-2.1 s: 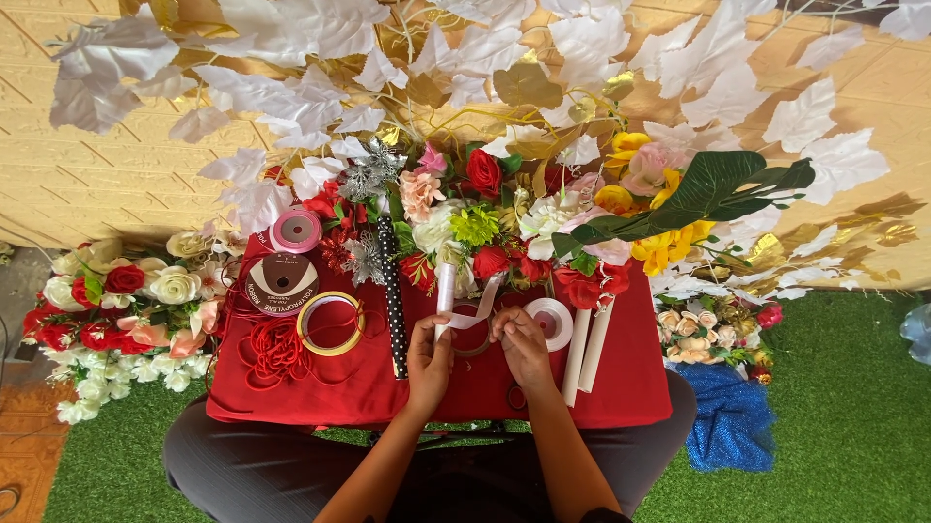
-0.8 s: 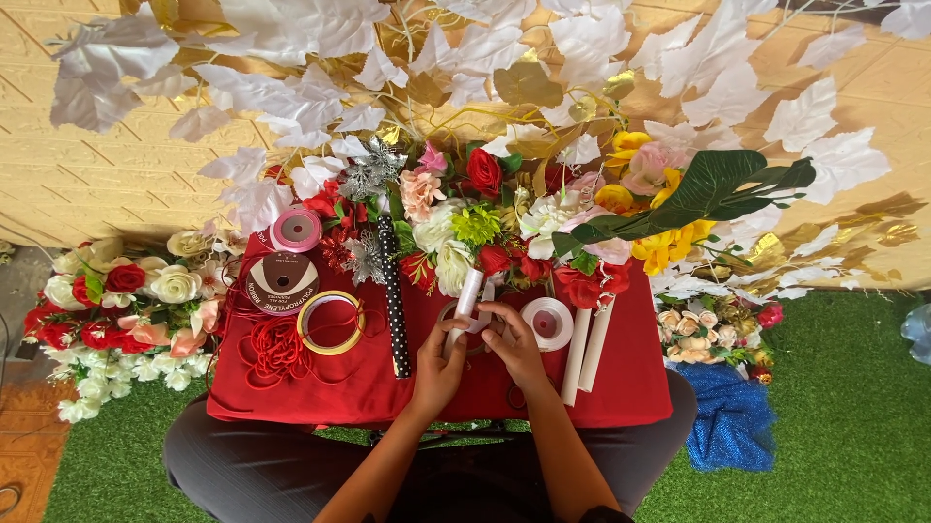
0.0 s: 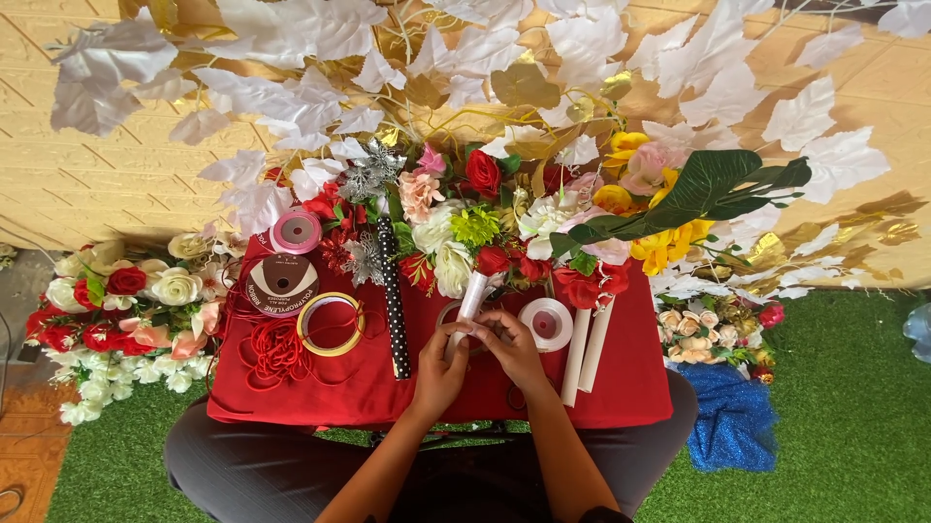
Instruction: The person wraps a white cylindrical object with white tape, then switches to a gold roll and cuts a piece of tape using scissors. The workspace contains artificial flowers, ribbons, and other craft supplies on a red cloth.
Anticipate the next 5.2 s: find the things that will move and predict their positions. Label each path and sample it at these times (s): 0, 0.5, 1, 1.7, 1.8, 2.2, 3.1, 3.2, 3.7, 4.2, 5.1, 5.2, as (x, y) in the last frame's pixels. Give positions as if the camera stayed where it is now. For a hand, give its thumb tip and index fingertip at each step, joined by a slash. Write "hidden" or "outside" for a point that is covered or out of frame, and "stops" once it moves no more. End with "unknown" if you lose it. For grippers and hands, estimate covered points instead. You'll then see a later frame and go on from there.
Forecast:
left hand: (462, 342)/(471, 335) (462, 345)/(462, 338) (466, 344)/(455, 330) stops

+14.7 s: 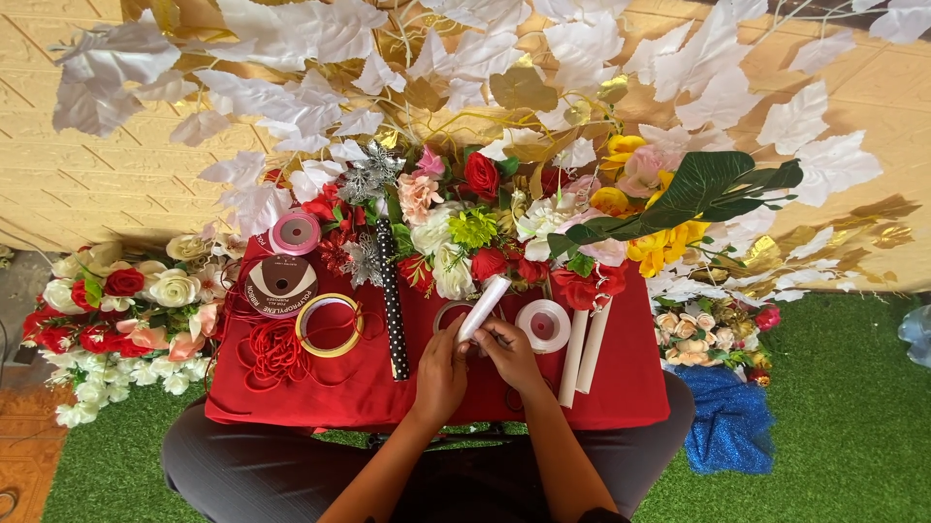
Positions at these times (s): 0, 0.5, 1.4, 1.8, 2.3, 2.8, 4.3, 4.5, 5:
left hand: (465, 344)/(464, 315) (461, 341)/(465, 315) (468, 342)/(465, 330) (472, 343)/(463, 336) (463, 338)/(456, 325) (463, 337)/(455, 324) (460, 338)/(462, 326) (463, 340)/(469, 326) (460, 341)/(471, 338)
right hand: (475, 330)/(473, 345) (473, 329)/(472, 343) (481, 330)/(473, 321) (480, 329)/(475, 314) (479, 329)/(475, 330) (482, 332)/(480, 332) (481, 329)/(478, 330) (480, 329)/(476, 330) (479, 334)/(471, 319)

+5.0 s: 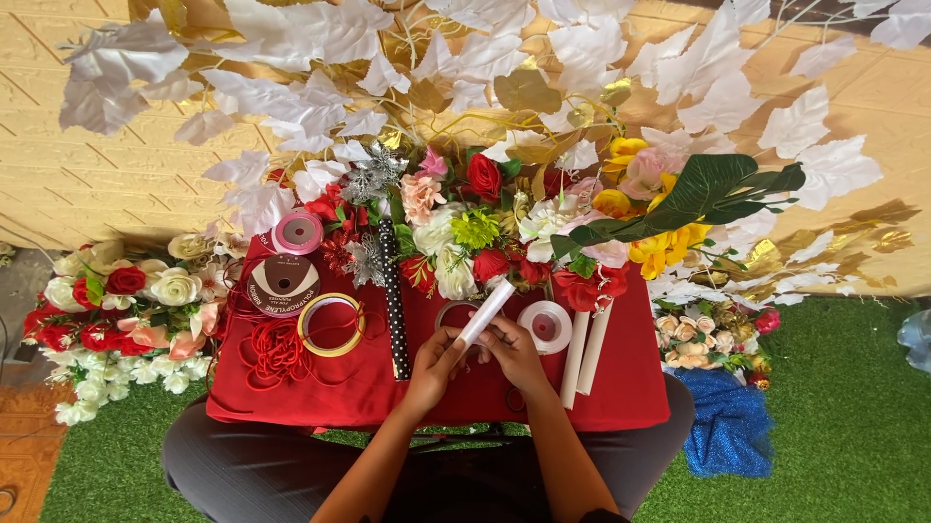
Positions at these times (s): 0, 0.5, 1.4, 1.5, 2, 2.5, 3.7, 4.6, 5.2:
left hand: (461, 341)/(472, 338) (463, 338)/(479, 327) (476, 351)/(467, 336) (478, 350)/(469, 334) (473, 348)/(468, 330) (465, 344)/(464, 327) (457, 341)/(467, 329) (447, 335)/(460, 322) (473, 348)/(471, 330)

